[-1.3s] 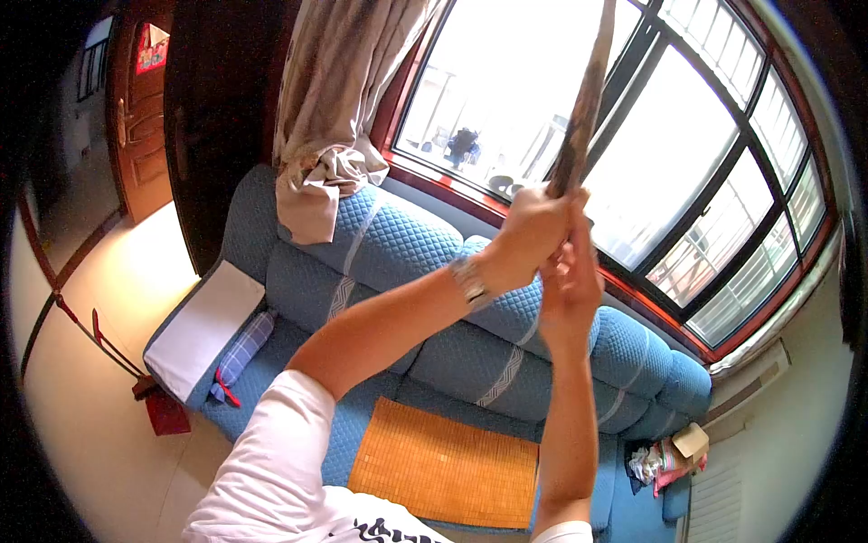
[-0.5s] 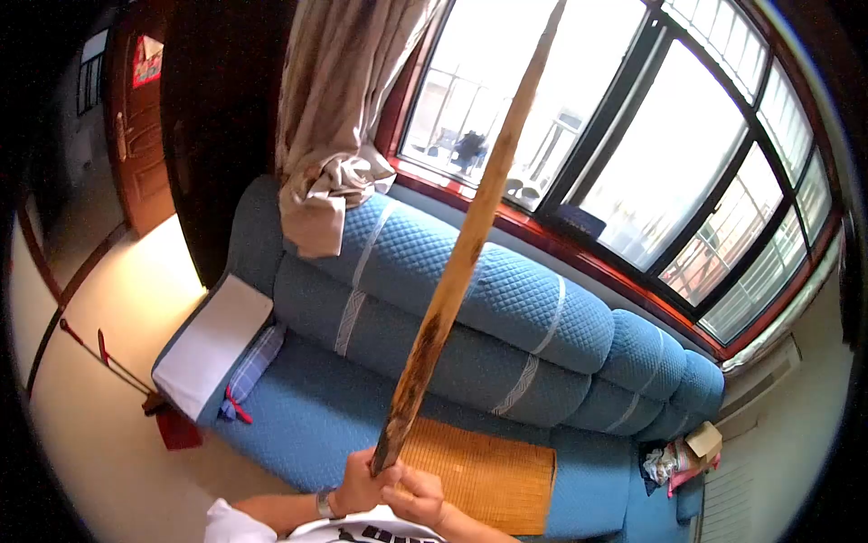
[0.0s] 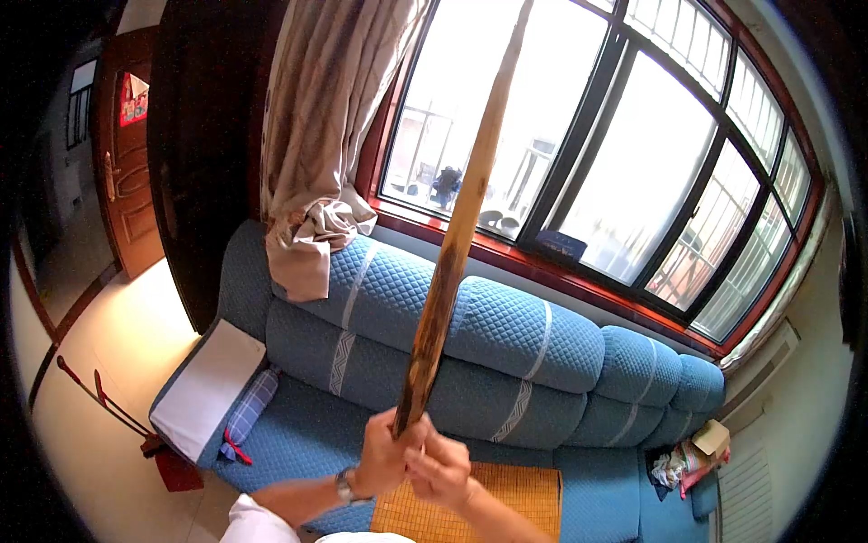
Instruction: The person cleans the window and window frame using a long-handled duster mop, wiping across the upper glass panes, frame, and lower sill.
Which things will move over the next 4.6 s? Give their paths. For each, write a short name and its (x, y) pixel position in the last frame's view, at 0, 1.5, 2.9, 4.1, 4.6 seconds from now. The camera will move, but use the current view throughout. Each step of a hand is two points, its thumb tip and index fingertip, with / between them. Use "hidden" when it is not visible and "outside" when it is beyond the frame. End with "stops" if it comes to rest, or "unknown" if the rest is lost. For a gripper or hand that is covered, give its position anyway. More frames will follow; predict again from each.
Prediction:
long wooden-handled duster mop: (471, 197) (358, 207) (386, 22) (355, 241) (341, 233)
left hand: (432, 433)/(416, 442) (310, 475)/(317, 491) (374, 136)/(371, 142) (343, 466)/(335, 464) (314, 467)/(311, 461)
right hand: (411, 460)/(402, 448) (330, 514)/(313, 503) (356, 398)/(365, 370) (341, 352)/(310, 335) (296, 357)/(282, 357)

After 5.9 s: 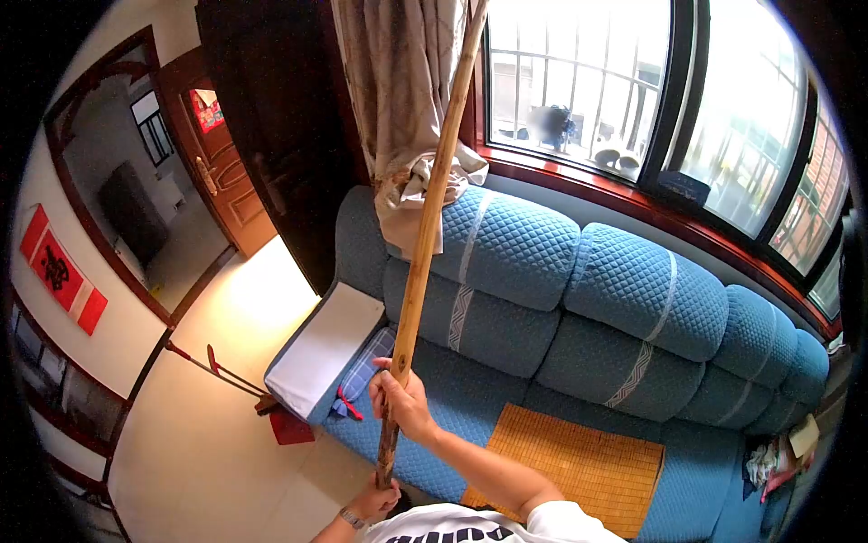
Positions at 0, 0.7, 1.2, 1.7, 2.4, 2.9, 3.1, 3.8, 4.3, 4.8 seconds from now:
long wooden-handled duster mop: (427, 238) (409, 293) (414, 298) (383, 254) (399, 309) (374, 304) (357, 304) (369, 347) (378, 359) (375, 377)
left hand: (399, 494)/(396, 492) outside (346, 534)/(342, 539) (360, 471)/(351, 472) (332, 535)/(332, 539) (325, 527)/(319, 532) (307, 527)/(303, 533) outside outside outside
right hand: (387, 373)/(378, 364) (339, 417)/(334, 416) (345, 412)/(350, 424) (344, 282)/(352, 298) (336, 400)/(334, 408) (323, 369)/(325, 386) (305, 372)/(297, 387) (308, 431)/(298, 431) (338, 397)/(330, 404) (338, 411)/(341, 423)

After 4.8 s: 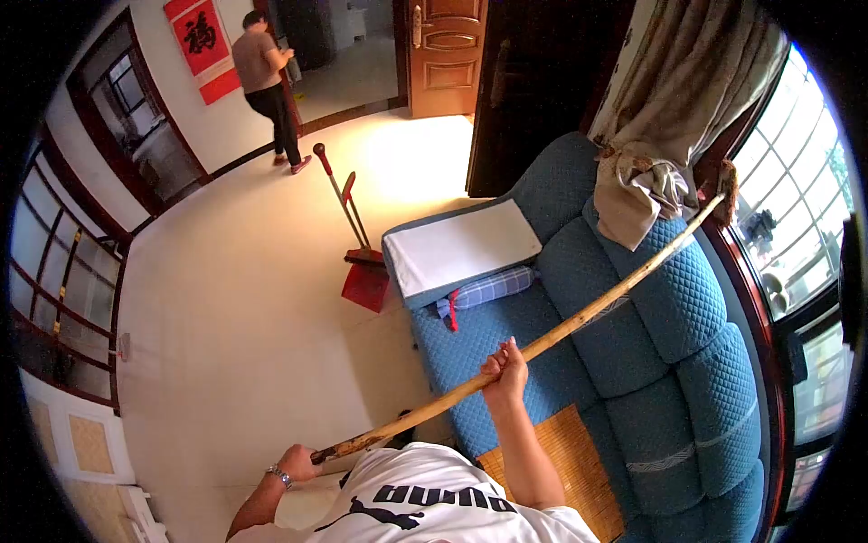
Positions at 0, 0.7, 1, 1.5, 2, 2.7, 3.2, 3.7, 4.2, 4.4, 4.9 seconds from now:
long wooden-handled duster mop: (563, 330) (556, 342) (565, 338) (567, 335) (586, 371) (596, 383) (551, 317) (564, 336) (593, 386) stops
left hand: (321, 466)/(313, 462) (317, 475)/(303, 472) (319, 475)/(313, 472) (329, 459)/(325, 460) (322, 456)/(318, 457) (329, 434)/(327, 434) (316, 424)/(313, 425) (308, 434)/(304, 434) (329, 437)/(326, 439) (338, 444)/(333, 444) (345, 445)/(339, 444)
right hand: (513, 338)/(506, 350) (513, 350)/(512, 359) (520, 350)/(518, 359) (524, 347)/(517, 358) (537, 381)/(530, 391) (550, 380)/(544, 390) (524, 313)/(520, 324) (515, 346)/(511, 358) (547, 387)/(544, 394) stops

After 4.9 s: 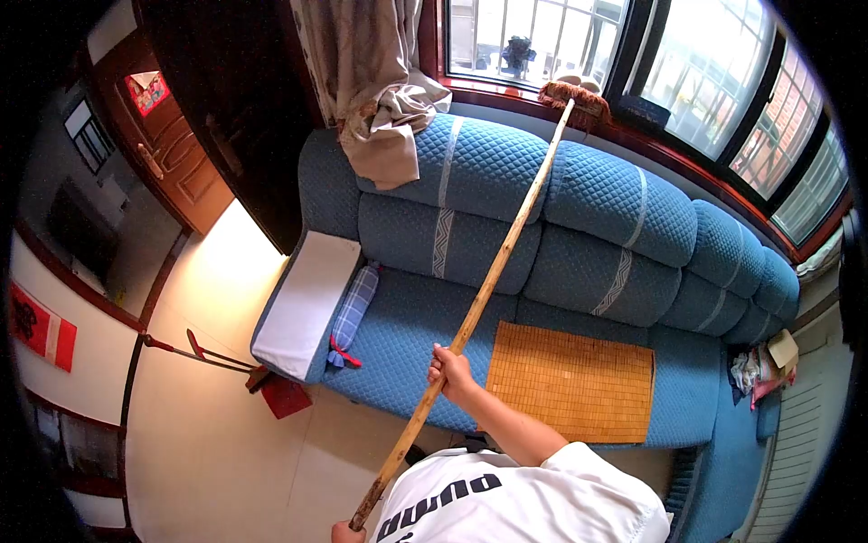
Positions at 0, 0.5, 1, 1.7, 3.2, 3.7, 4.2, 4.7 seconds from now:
long wooden-handled duster mop: (477, 310) (478, 311) (480, 304) (521, 309) (564, 320) (617, 317) (681, 319) (682, 319)
left hand: (362, 525)/(360, 528) (366, 525)/(364, 527) (364, 524)/(366, 529) (375, 514)/(371, 518) (392, 485)/(389, 480) (446, 486)/(446, 478) (556, 473)/(553, 471) (555, 466)/(551, 464)
right hand: (436, 346)/(440, 356) (439, 344)/(442, 354) (441, 342)/(444, 354) (475, 351)/(479, 359) (521, 345)/(511, 357) (575, 345)/(566, 357) (652, 339)/(646, 350) (653, 334)/(645, 345)

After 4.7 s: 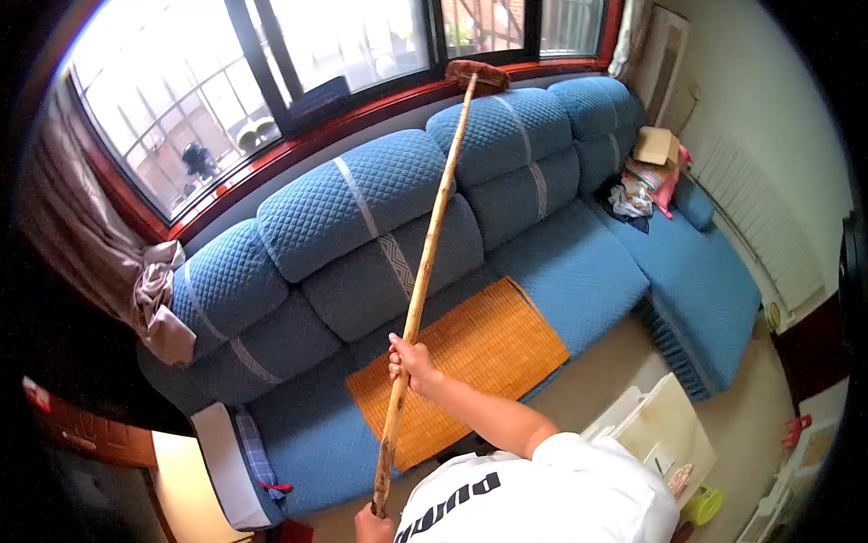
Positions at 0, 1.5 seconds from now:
long wooden-handled duster mop: (420, 288) (528, 204)
left hand: (386, 511)/(386, 509) (507, 415)/(509, 414)
right hand: (391, 336)/(394, 350) (501, 242)/(503, 255)

